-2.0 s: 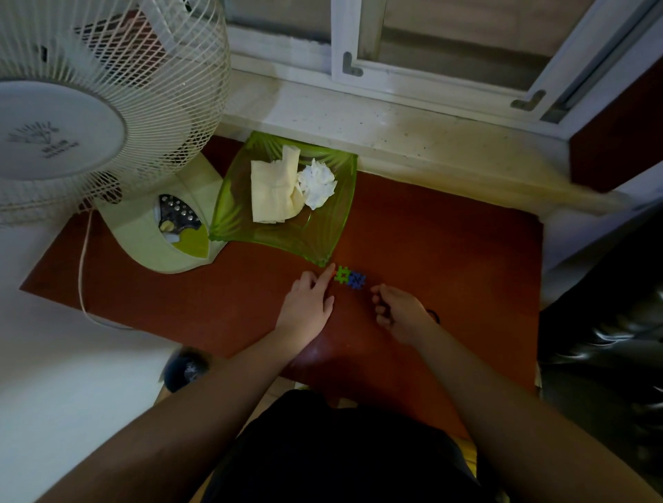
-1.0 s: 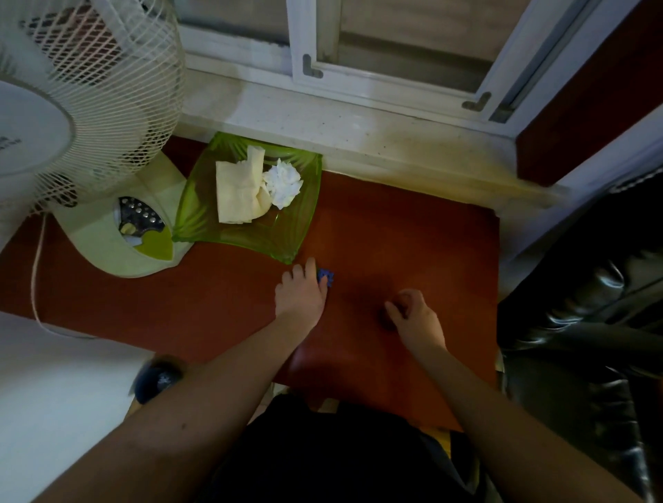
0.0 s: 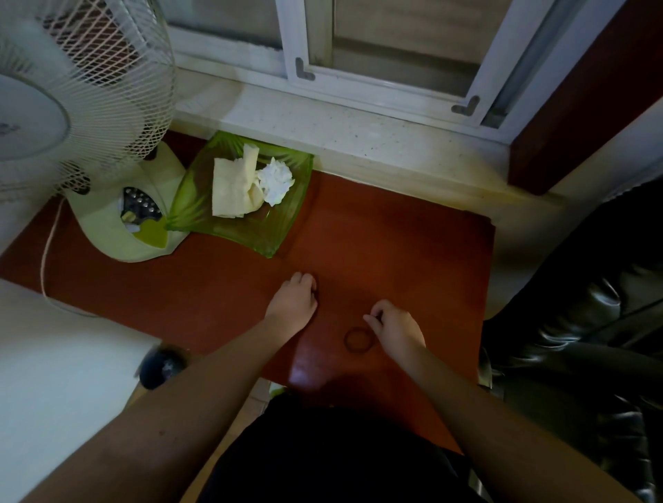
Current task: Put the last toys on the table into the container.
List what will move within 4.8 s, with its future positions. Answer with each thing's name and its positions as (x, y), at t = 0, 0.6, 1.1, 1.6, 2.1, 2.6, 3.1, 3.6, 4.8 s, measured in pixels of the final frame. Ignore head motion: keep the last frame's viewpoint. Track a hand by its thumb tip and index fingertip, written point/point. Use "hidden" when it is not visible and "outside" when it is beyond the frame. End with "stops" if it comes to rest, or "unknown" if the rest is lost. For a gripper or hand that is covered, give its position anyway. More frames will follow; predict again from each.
blue gear-shaped toy: (319, 295) (336, 322) (354, 349) (345, 334) (349, 315) (343, 314) (342, 315) (340, 315) (205, 455)
green gear-shaped toy: hidden hidden (400, 323) (397, 329) (383, 345) (376, 343) (369, 341) (361, 339) (229, 485)
red toy block: hidden hidden (402, 312) (398, 317) (377, 334) (369, 334) (361, 334) (352, 334) (224, 474)
black hair tie: (358, 340) hidden hidden hidden (334, 338) (312, 347) (298, 342) hidden hidden
left hand: (311, 294)/(313, 286) (400, 306)/(401, 302) (349, 349)/(339, 348) (339, 361)/(341, 349) (321, 343)/(328, 337) (303, 341)/(304, 334) (281, 336)/(295, 336) (261, 343)/(248, 363) outside
right hand: (366, 313)/(373, 315) (394, 290)/(377, 289) (397, 291)/(400, 304) (393, 295)/(397, 310) (370, 303)/(371, 326) (332, 321)/(350, 295) (349, 314)/(358, 304) (339, 311)/(338, 323) (214, 439)/(204, 461)

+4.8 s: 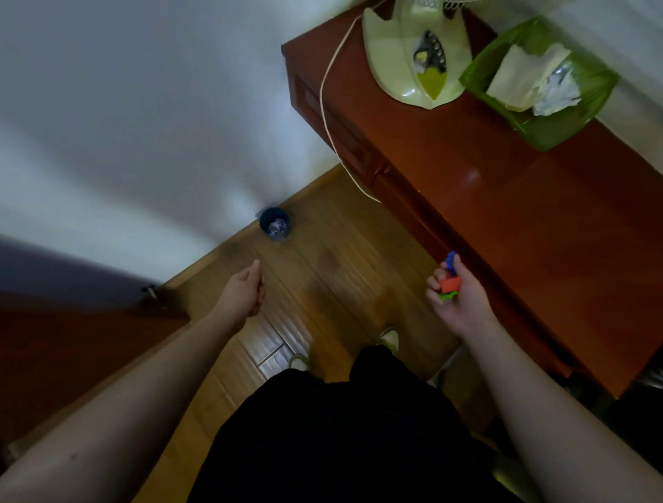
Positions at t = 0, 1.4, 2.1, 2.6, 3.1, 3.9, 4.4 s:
blue gear-shaped toy: (451, 262) (346, 278) (290, 373) outside outside outside outside
green gear-shaped toy: (450, 296) (368, 307) (330, 384) outside outside outside outside
red toy block: (451, 285) (363, 296) (318, 378) outside outside outside outside
left hand: (260, 259)/(266, 284) (168, 371)/(180, 398) outside outside outside outside outside
right hand: (453, 258)/(441, 268) (343, 269)/(343, 289) (282, 369)/(299, 387) outside outside outside outside

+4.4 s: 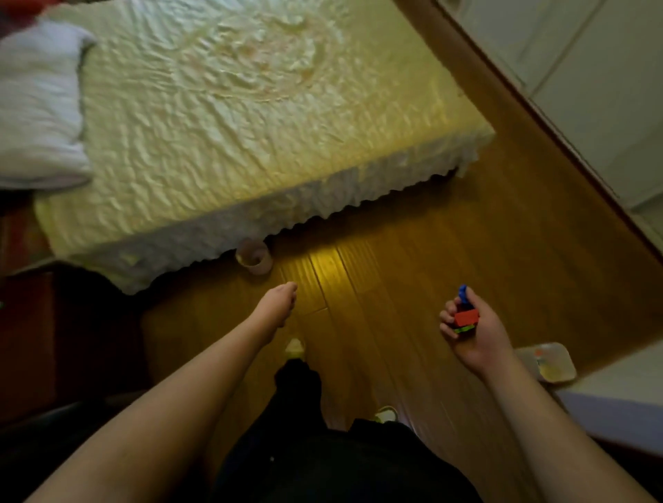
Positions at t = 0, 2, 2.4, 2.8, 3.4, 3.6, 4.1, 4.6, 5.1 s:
blue gear-shaped toy: (463, 296) (325, 212) (350, 207) (430, 229) (595, 314) outside outside outside (590, 370)
green gear-shaped toy: (465, 329) (321, 229) (346, 230) (418, 257) (573, 338) (640, 366) outside (659, 346) (573, 365)
red toy block: (466, 317) (323, 224) (347, 222) (421, 249) (576, 329) (644, 357) outside outside (578, 365)
left hand: (296, 285)/(297, 300) (252, 230)/(251, 230) (279, 220)/(279, 209) (346, 219)/(352, 196) (502, 272)/(515, 254) (572, 281)/(579, 264) (633, 297)/(635, 289) (652, 282)/outside (589, 322)/(587, 325)
right hand: (464, 290)/(457, 302) (325, 208)/(308, 213) (353, 205)/(344, 211) (433, 227)/(419, 235) (601, 313)/(582, 315) outside/(648, 342) outside outside (582, 365)/(581, 363)

